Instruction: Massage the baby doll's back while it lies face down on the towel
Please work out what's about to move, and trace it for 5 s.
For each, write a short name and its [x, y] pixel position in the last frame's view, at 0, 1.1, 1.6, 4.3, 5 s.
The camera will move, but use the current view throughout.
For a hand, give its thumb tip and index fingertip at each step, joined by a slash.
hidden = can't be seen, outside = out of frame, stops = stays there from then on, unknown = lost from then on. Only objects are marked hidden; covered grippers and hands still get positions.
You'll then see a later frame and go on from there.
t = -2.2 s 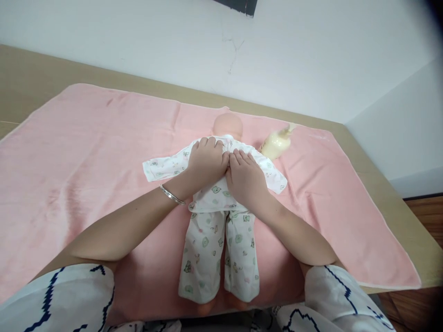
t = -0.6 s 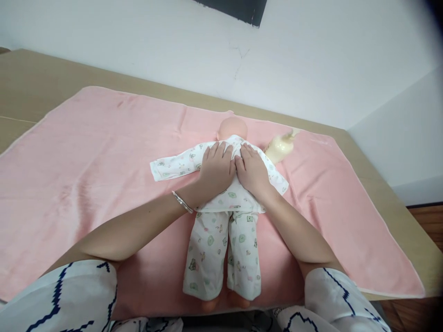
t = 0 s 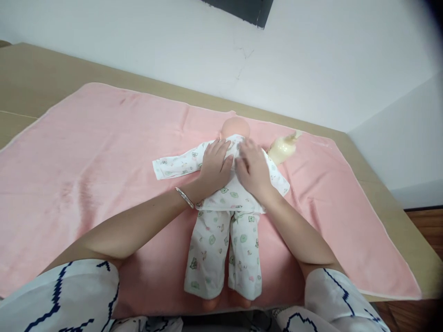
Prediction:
left hand: [230, 156]/[232, 144] [248, 183]/[252, 163] [275, 127]/[282, 132] [328, 239]/[310, 188] unknown
right hand: [240, 159]/[238, 144] [258, 150]/[251, 130] [292, 144]/[290, 121] [233, 241]/[243, 170] [195, 278]/[196, 187]

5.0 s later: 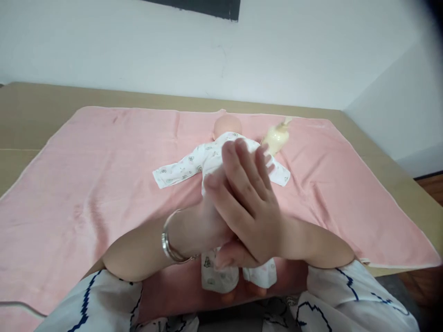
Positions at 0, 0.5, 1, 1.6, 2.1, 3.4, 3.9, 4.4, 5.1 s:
right hand: [199, 271]/[188, 188] [231, 189]/[217, 149] [226, 159]/[219, 145] [225, 162]/[215, 152] [228, 161]/[222, 149] [236, 151]/[238, 140] [236, 150]/[234, 143] [233, 161]/[229, 150] [232, 155]/[230, 141]

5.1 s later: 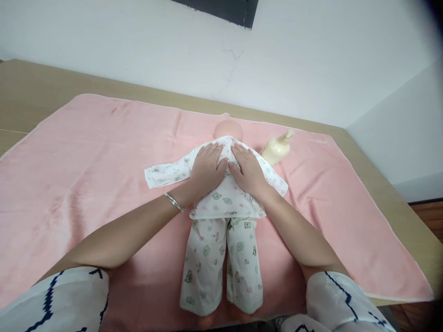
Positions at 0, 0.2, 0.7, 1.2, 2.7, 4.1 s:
left hand: [225, 159]/[223, 147] [228, 165]/[228, 151] [228, 164]/[225, 152] [227, 162]/[224, 149] [223, 161]/[218, 141] [269, 130]/[289, 132]
right hand: [230, 162]/[229, 148] [232, 159]/[231, 145] [235, 161]/[232, 152] [235, 164]/[232, 157] [237, 166]/[227, 155] [282, 146]/[276, 127]

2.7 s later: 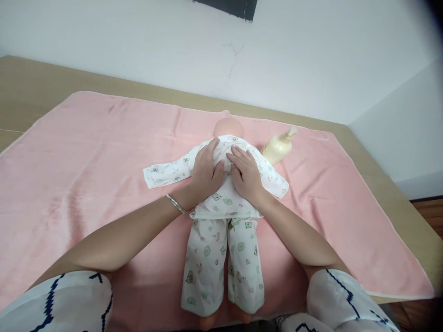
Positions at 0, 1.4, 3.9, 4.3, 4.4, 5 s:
left hand: [224, 160]/[218, 139] [270, 128]/[291, 130] unknown
right hand: [238, 165]/[227, 154] [284, 144]/[278, 125] unknown

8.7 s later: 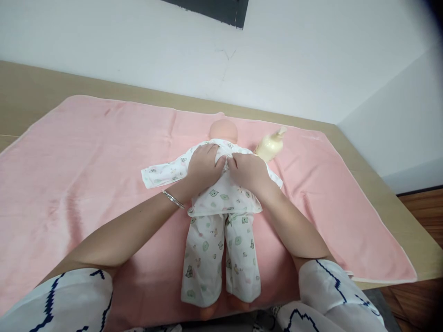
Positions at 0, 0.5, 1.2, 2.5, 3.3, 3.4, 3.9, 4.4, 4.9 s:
left hand: [223, 156]/[221, 153] [224, 157]/[219, 147] [222, 159]/[221, 151] [223, 160]/[221, 150] [223, 165]/[226, 160] [221, 161]/[224, 157] [219, 158]/[219, 147] [214, 153]/[221, 148] [213, 154]/[220, 147]
right hand: [231, 158]/[234, 167] [231, 152]/[233, 156] [228, 161]/[227, 153] [228, 156]/[230, 145] [230, 154]/[230, 146] [229, 157]/[229, 147] [226, 158]/[228, 143] [222, 159]/[220, 144] [225, 159]/[221, 140]

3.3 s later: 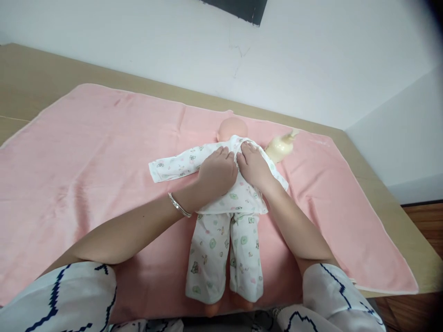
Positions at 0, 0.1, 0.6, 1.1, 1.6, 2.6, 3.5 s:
left hand: [232, 163]/[234, 158] [230, 159]/[232, 156] [228, 156]/[228, 145] [224, 151]/[230, 146] [224, 152]/[229, 145] [224, 152]/[229, 146] [274, 123]/[287, 127]
right hand: [239, 153]/[238, 145] [238, 156]/[238, 146] [235, 156]/[237, 142] [232, 157]/[230, 142] [235, 157]/[232, 138] [231, 163]/[226, 151] [281, 127]/[288, 117]

